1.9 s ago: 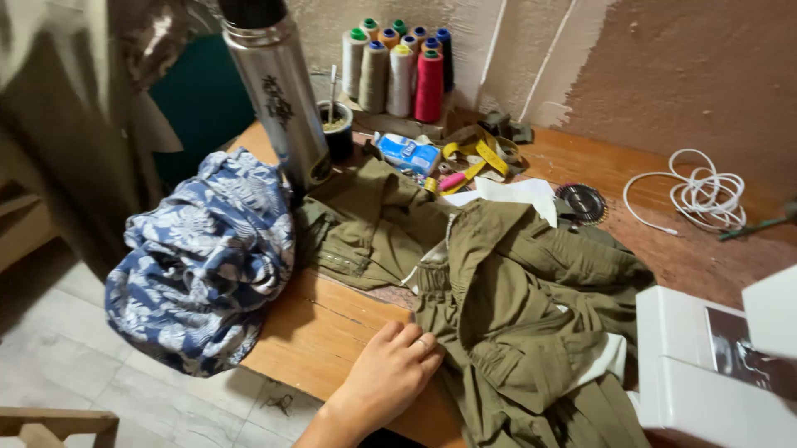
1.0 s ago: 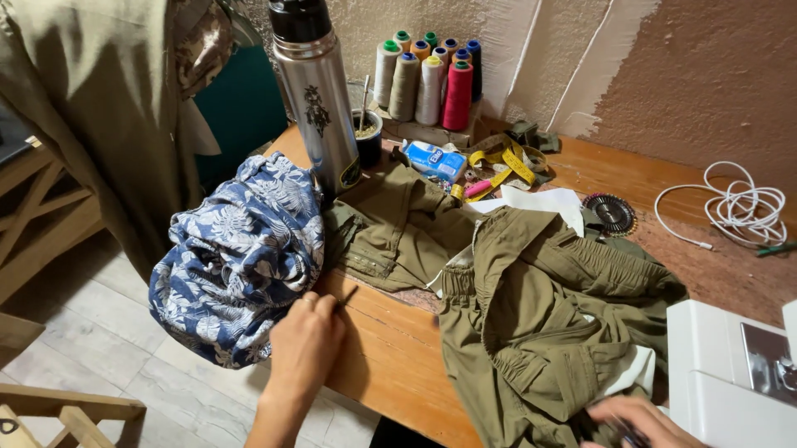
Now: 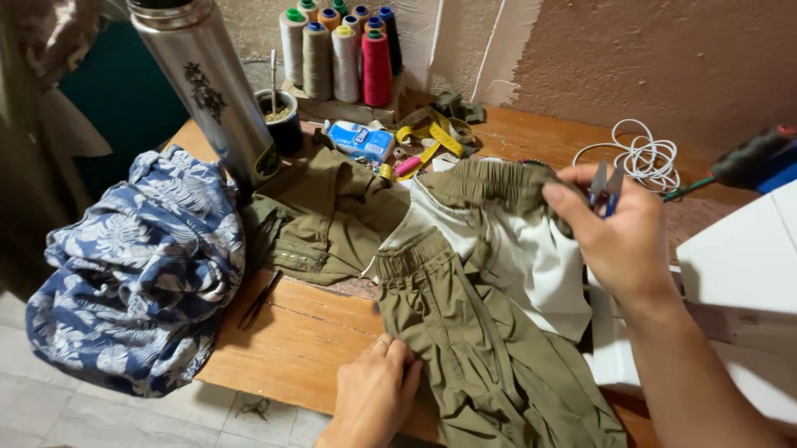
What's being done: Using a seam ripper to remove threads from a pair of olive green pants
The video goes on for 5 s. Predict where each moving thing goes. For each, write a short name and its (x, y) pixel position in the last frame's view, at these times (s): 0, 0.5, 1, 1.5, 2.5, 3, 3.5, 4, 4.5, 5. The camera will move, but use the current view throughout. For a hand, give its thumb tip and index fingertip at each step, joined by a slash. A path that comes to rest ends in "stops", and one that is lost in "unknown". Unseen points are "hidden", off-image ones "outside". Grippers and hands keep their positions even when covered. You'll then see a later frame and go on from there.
olive green pants: (492, 299) (479, 283) (480, 295) (463, 308) (450, 315) (457, 302) (461, 313) (452, 282) (512, 218) (465, 263)
blue thread snips (seam ripper): (605, 193) (614, 156) (608, 201) (598, 263) (545, 362) (567, 379) (496, 420) (463, 363) (650, 43) (460, 319)
left hand: (420, 361)/(401, 363) (296, 299)/(303, 303) (459, 414)/(464, 362) (347, 426)/(340, 389) (325, 293)/(315, 292) (518, 359)/(519, 335) (503, 326)/(484, 329) (426, 112)/(409, 152) (561, 85)/(456, 178) (444, 309)/(433, 331)
right hand: (549, 190)/(552, 186) (573, 154)/(584, 146) (482, 287)/(490, 288) (548, 255)/(566, 250) (525, 369)/(525, 366) (518, 386)/(529, 372) (487, 427)/(497, 398) (431, 368)/(472, 373) (603, 67)/(599, 63) (446, 330)/(427, 291)

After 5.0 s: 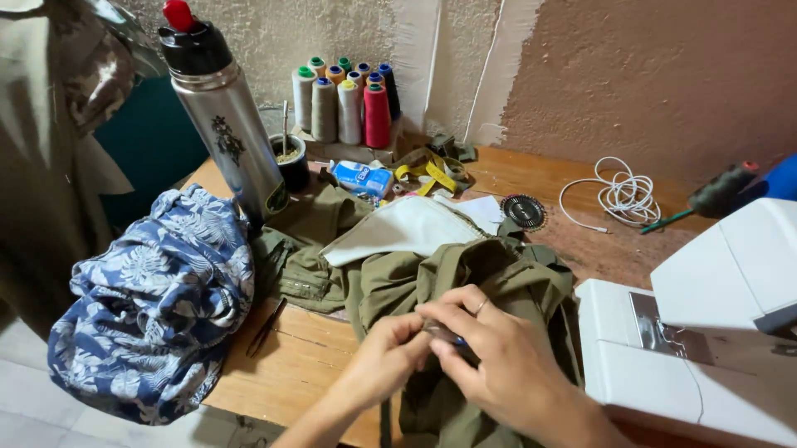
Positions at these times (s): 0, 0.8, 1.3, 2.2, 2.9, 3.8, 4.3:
olive green pants: (455, 286) (462, 309) (458, 312) stops
blue thread snips (seam ripper): (451, 337) (495, 408) (494, 412) (495, 410) (522, 345) (502, 407) (501, 406)
left hand: (439, 331)/(428, 352) (471, 385)/(447, 402) (465, 394)/(463, 400) (467, 399)/(470, 400) (457, 383)/(445, 409) (468, 393)/(470, 377) (468, 394)/(469, 380)
right hand: (439, 347)/(421, 312) (505, 415)/(477, 405) (481, 411)/(493, 404) (483, 408)/(502, 414) (513, 338)/(501, 321) (491, 407)/(503, 393) (489, 402)/(499, 392)

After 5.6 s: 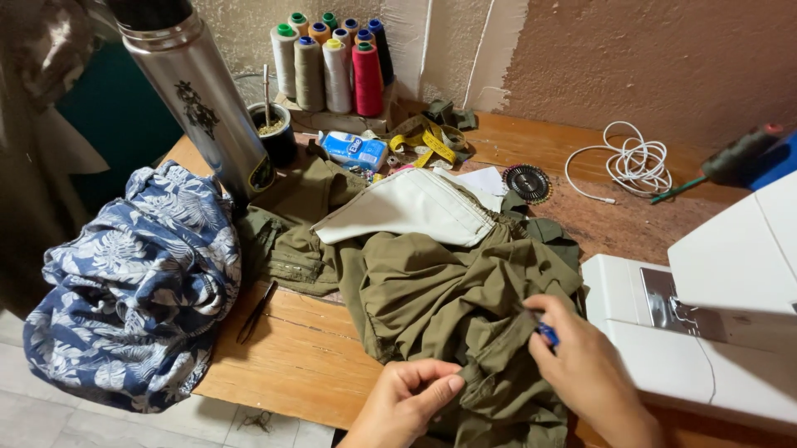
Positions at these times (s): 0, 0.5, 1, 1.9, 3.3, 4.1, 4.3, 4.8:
blue thread snips (seam ripper): (542, 329) (519, 399) (519, 397) (522, 398) (539, 372) (493, 401) (493, 401) (545, 358)
right hand: (533, 340)/(528, 307) (499, 386)/(507, 384) (501, 385)/(510, 381) (500, 383)/(509, 378) (534, 373)/(523, 368) (480, 398)/(498, 410) (481, 396)/(500, 412) (518, 386)/(518, 333)

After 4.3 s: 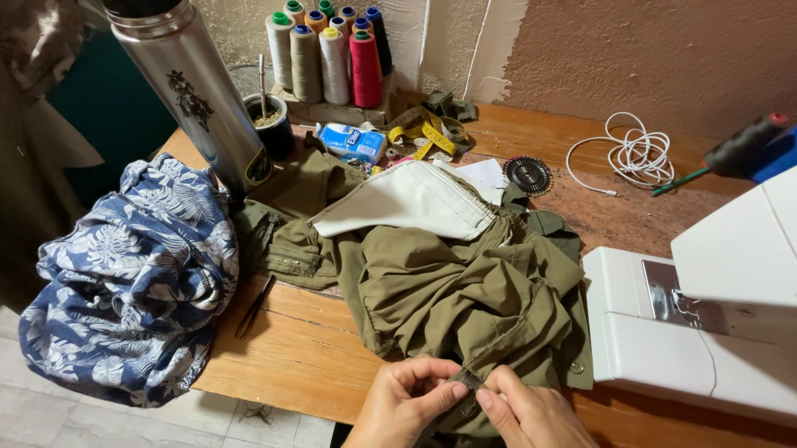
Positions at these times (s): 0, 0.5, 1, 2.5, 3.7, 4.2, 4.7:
blue thread snips (seam ripper): (493, 396) (545, 353) (534, 326) (498, 397) (584, 300) (571, 340) (469, 393)
left hand: (462, 388)/(462, 374) (467, 384)/(461, 388) (449, 379)/(449, 379) (453, 385)/(468, 368) (436, 356)/(421, 383) (448, 381)/(447, 385) (449, 381)/(455, 370)
right hand: (481, 391)/(500, 406) (518, 381)/(518, 327) (534, 342)/(533, 318) (480, 389)/(474, 390) (584, 290)/(569, 277) (549, 360)/(559, 320) (458, 398)/(470, 406)

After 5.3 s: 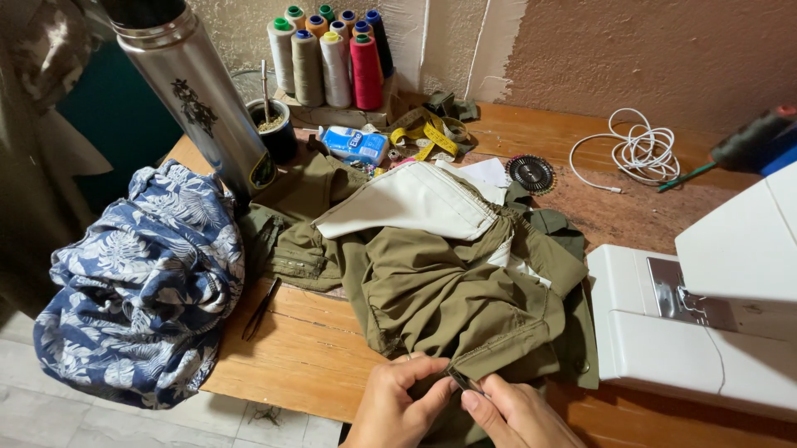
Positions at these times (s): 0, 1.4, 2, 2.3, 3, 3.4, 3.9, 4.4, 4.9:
blue thread snips (seam ripper): (468, 386) (535, 413) (531, 326) (575, 350) (489, 403) (490, 403) (522, 422) (576, 316) (566, 351)
left hand: (455, 381)/(457, 370) (456, 385)/(456, 377) (422, 370)/(420, 385) (455, 374)/(447, 357) (462, 377)/(460, 364) (464, 378)/(460, 365) (460, 377)/(455, 365) (430, 358)/(428, 369) (452, 375)/(447, 359)
right hand: (465, 392)/(482, 413) (478, 443)/(496, 418) (532, 338)/(539, 325) (542, 367)/(558, 337) (484, 377)/(477, 414) (483, 375)/(478, 415) (499, 378)/(496, 410) (563, 304)/(557, 291) (534, 363)/(542, 334)

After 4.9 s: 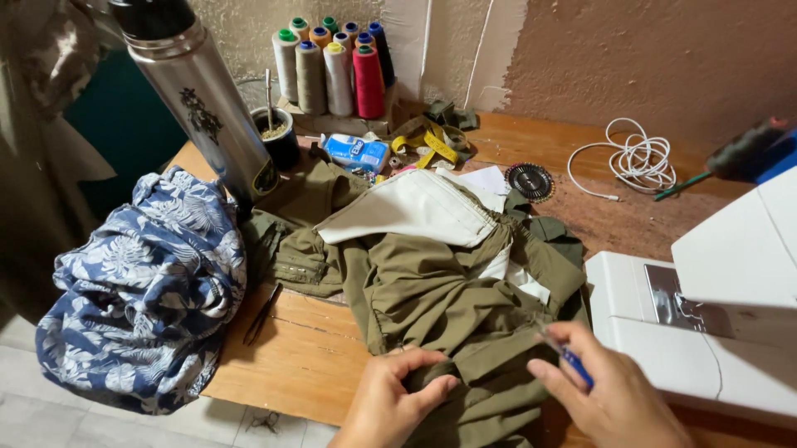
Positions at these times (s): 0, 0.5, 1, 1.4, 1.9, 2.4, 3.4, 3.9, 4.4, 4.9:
blue thread snips (seam ripper): (567, 357) (489, 416) (490, 415) (490, 415) (489, 415) (549, 410) (506, 409) (486, 409) (488, 409) hidden
right hand: (535, 369)/(543, 341) (480, 388)/(469, 422) (479, 385)/(469, 420) (479, 385)/(470, 420) (474, 384)/(475, 420) (494, 426)/(500, 390) (525, 380)/(508, 391) (486, 383)/(475, 420) (485, 382)/(475, 419) (498, 413)/(492, 409)

